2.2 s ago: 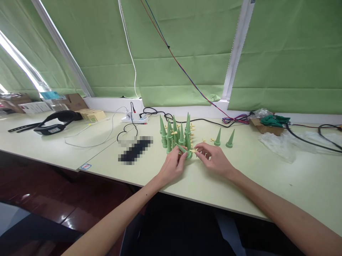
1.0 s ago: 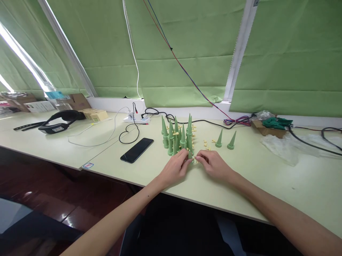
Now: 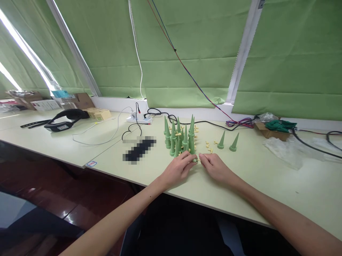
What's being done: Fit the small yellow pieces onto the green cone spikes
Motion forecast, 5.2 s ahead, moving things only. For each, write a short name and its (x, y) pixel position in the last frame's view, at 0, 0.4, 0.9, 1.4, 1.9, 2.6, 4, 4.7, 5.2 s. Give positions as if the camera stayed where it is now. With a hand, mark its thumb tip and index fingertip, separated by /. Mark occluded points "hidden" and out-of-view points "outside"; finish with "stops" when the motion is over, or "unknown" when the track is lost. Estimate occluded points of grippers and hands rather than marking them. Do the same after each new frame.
small yellow valve piece: (200, 155) (202, 152) (200, 157) (202, 157) (200, 161) (199, 157) (199, 159) (198, 162) (198, 164)
left hand: (194, 162)/(198, 162) (191, 156)/(190, 164) (196, 163)/(191, 165) (188, 156)/(188, 167) (197, 167)/(194, 164) (194, 160)/(187, 168) (193, 159)/(192, 164) (192, 159)/(188, 165) (193, 158)/(188, 165)
right hand: (199, 154)/(208, 166) (203, 150)/(208, 162) (201, 154)/(209, 167) (204, 153)/(209, 165) (201, 155)/(209, 167) (200, 156)/(205, 166) (200, 156)/(208, 167) (197, 158)/(206, 167) (194, 164)/(206, 171)

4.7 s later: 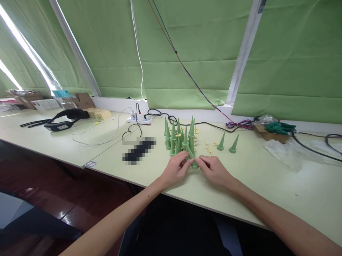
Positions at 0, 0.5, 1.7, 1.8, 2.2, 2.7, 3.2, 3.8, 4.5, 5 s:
small yellow cap piece: (209, 151) (209, 151) (209, 151) (209, 151) (208, 151) (206, 151) (205, 151) (204, 149) (195, 156) (198, 155)
left hand: (192, 160)/(188, 166) (192, 159)/(188, 166) (192, 159)/(187, 167) (191, 158)/(186, 165) (193, 159)/(191, 161) (192, 157)/(190, 157) (190, 157)/(189, 157) (190, 156)/(187, 158) (190, 159)/(191, 162) (187, 156)/(188, 160)
right hand: (197, 159)/(206, 169) (194, 165)/(206, 172) (192, 169)/(199, 175) (191, 168)/(202, 173) (211, 147)/(208, 145) (208, 150)/(205, 149) (206, 152)/(203, 154) (207, 150)/(203, 151) (199, 158)/(194, 158) (200, 157)/(196, 157)

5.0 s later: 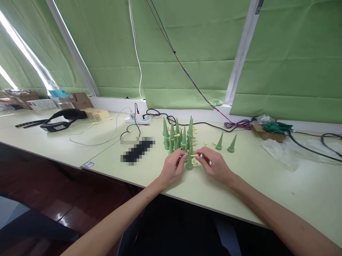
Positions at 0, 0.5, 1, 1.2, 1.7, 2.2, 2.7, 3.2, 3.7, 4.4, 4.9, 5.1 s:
green cone spike: (189, 163) (191, 160) (186, 157) (184, 154) (185, 156) (186, 156) (187, 158) (188, 160) (186, 157) (185, 156) (187, 158) (188, 159)
small yellow valve piece: (194, 164) (195, 165) (192, 159) (191, 155) (192, 157) (192, 156) (192, 158) (193, 160) (192, 157) (192, 157) (192, 159) (193, 160)
left hand: (186, 156)/(186, 160) (194, 162)/(191, 156) (192, 160)/(190, 160) (190, 158)/(188, 157) (191, 159)/(189, 158) (191, 159)/(191, 159) (191, 161)/(192, 160) (192, 162)/(195, 162) (191, 160)/(191, 158) (191, 159)/(190, 158) (192, 161)/(192, 160) (192, 162)/(193, 161)
right hand: (198, 157)/(195, 157) (200, 154)/(198, 154) (201, 154)/(199, 155) (201, 154)/(199, 155) (198, 156)/(196, 158) (197, 157)/(195, 158) (196, 157)/(196, 161) (196, 156)/(202, 167) (196, 158)/(195, 158) (196, 157)/(194, 156) (196, 158)/(201, 165) (196, 157)/(204, 168)

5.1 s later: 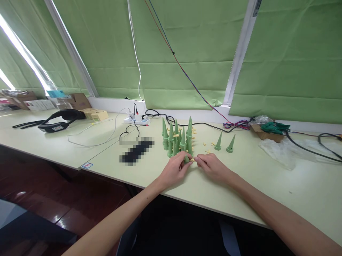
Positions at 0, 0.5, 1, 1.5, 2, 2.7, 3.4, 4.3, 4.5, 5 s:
green cone spike: (187, 159) (184, 157) (187, 160) (185, 157) (187, 160) (186, 158) (187, 161) (175, 156) stops
small yellow valve piece: (192, 160) (190, 157) (192, 161) (190, 158) (191, 161) (191, 159) (191, 161) (180, 156) stops
small yellow cap piece: (194, 160) (193, 157) (194, 160) (193, 157) (194, 161) (193, 159) (194, 161) (182, 155) stops
left hand: (191, 162)/(192, 161) (190, 160)/(190, 158) (191, 163)/(193, 163) (190, 160)/(190, 159) (191, 162)/(192, 162) (191, 161)/(191, 161) (191, 163)/(193, 163) (181, 156)/(179, 159) stops
right hand: (195, 158)/(203, 168) (195, 159)/(193, 158) (195, 158)/(201, 168) (195, 158)/(194, 160) (195, 158)/(201, 167) (195, 159)/(195, 163) (195, 159)/(201, 167) (208, 145)/(209, 148) (216, 139)/(217, 138) (218, 140)/(220, 136)

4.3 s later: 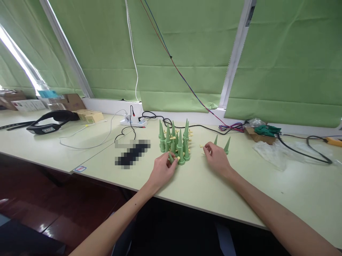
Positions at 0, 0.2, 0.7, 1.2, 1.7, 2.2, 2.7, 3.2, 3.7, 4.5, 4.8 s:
green cone spike: (215, 142) (215, 143) (214, 146) (214, 146) (205, 150) (186, 166) (184, 165) (185, 165) (183, 163) stops
small yellow valve piece: (204, 155) (204, 155) (204, 155) (204, 155) hidden hidden hidden (203, 155) (194, 159) (187, 163) (187, 163)
left hand: (177, 159)/(175, 162) (178, 160)/(175, 159) (178, 159)/(175, 160) (178, 159)/(174, 156) (178, 161)/(176, 163) (185, 172)/(180, 176) (185, 170)/(183, 172) (188, 172)/(179, 176) (186, 168)/(178, 173) (183, 162)/(177, 170) (184, 164)/(178, 171)
right hand: (204, 148)/(205, 151) (212, 142)/(213, 141) (214, 142)/(216, 138) (214, 142)/(214, 145) (204, 144)/(207, 150) (187, 165)/(187, 170) (206, 150)/(202, 149) (203, 156)/(203, 155) (194, 159)/(196, 161) (190, 162)/(189, 165) (190, 162)/(190, 165)

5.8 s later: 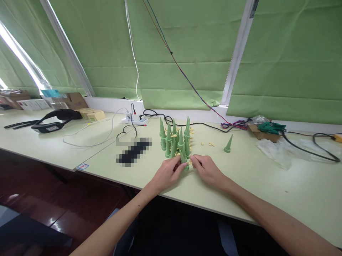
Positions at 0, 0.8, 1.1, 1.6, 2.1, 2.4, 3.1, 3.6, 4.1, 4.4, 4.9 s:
green cone spike: (184, 162) (186, 164) (190, 156) (187, 166) (187, 161) (187, 158) (188, 162) stops
small yellow valve piece: (189, 161) (190, 163) (195, 156) (190, 160) (193, 160) (193, 159) (191, 162) stops
left hand: (185, 164)/(179, 170) (187, 168)/(189, 165) (183, 162)/(183, 165) (185, 162)/(179, 171) (187, 166)/(186, 163) (179, 157)/(180, 171) (185, 162)/(182, 175) (187, 163)/(184, 174) (188, 163)/(185, 169) (189, 162)/(186, 169) (186, 160)/(186, 171)
right hand: (191, 156)/(198, 168) (191, 158)/(201, 167) (197, 151)/(200, 163) (193, 158)/(200, 169) (193, 155)/(201, 167) (194, 155)/(197, 167) (192, 160)/(194, 168) (192, 161)/(192, 169) (190, 160)/(189, 167) (189, 158)/(196, 168) (190, 156)/(195, 167)

